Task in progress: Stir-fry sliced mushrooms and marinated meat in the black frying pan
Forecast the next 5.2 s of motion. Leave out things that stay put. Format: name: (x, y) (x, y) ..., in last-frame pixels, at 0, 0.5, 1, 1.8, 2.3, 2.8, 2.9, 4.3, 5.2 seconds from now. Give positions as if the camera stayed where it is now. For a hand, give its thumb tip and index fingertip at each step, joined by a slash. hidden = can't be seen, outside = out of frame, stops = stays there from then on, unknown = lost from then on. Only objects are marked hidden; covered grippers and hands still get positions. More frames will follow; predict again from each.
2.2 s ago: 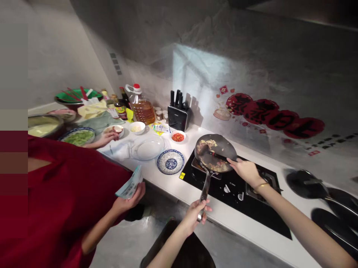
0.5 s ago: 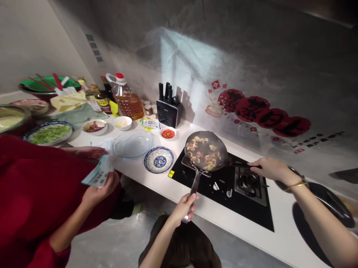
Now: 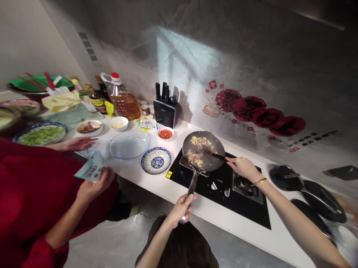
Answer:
dark spatula: (217, 156) (218, 151) (214, 148) (224, 154) (207, 152) (216, 156) (218, 152) (227, 158) (210, 152)
right hand: (229, 162)/(226, 158) (228, 157)/(226, 155) (221, 154)/(219, 152) (234, 157)/(232, 156) (219, 159)/(216, 155) (230, 162)/(226, 158) (229, 158)/(227, 156) (237, 160)/(234, 159) (223, 161)/(220, 156)

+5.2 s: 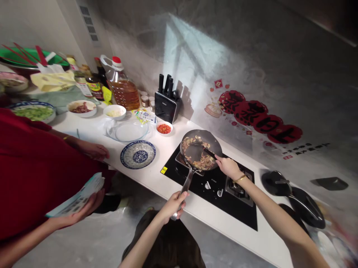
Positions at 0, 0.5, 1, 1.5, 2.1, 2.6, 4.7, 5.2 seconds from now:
dark spatula: (209, 152) (212, 158) (233, 165) (210, 152) (215, 156) (232, 168) hidden hidden
left hand: (188, 192)/(189, 196) (187, 191)/(189, 196) (188, 191)/(189, 196) (188, 191)/(189, 196) (188, 191)/(189, 196) (188, 192)/(189, 196) (147, 227)/(151, 222) unknown
right hand: (221, 162)/(218, 158) (224, 164)/(220, 160) (244, 170)/(239, 168) (219, 159)/(216, 155) (225, 165)/(222, 160) (243, 171)/(238, 168) unknown

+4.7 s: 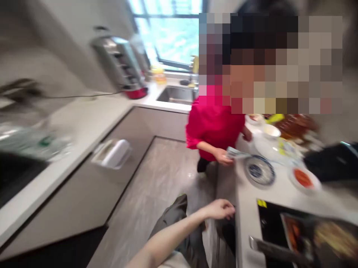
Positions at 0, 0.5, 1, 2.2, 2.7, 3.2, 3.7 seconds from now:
large clear water bottle with green label: (49, 147) (49, 147) (47, 146) outside outside outside hidden
left hand: (233, 210)/(233, 212) (108, 162)/(117, 163) (11, 154)/(14, 154) (38, 161)/(46, 163) (48, 160)/(52, 161) (50, 158)/(56, 159) unknown

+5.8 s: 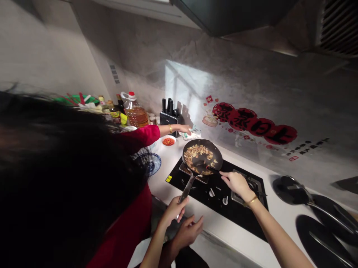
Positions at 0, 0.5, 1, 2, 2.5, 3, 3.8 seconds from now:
dark spatula: (213, 170) (231, 166) (207, 159) (210, 155) (218, 164) hidden hidden
right hand: (221, 175)/(218, 172) (237, 170)/(234, 168) (218, 163)/(215, 160) (219, 161)/(216, 159) (232, 176)/(229, 173) unknown

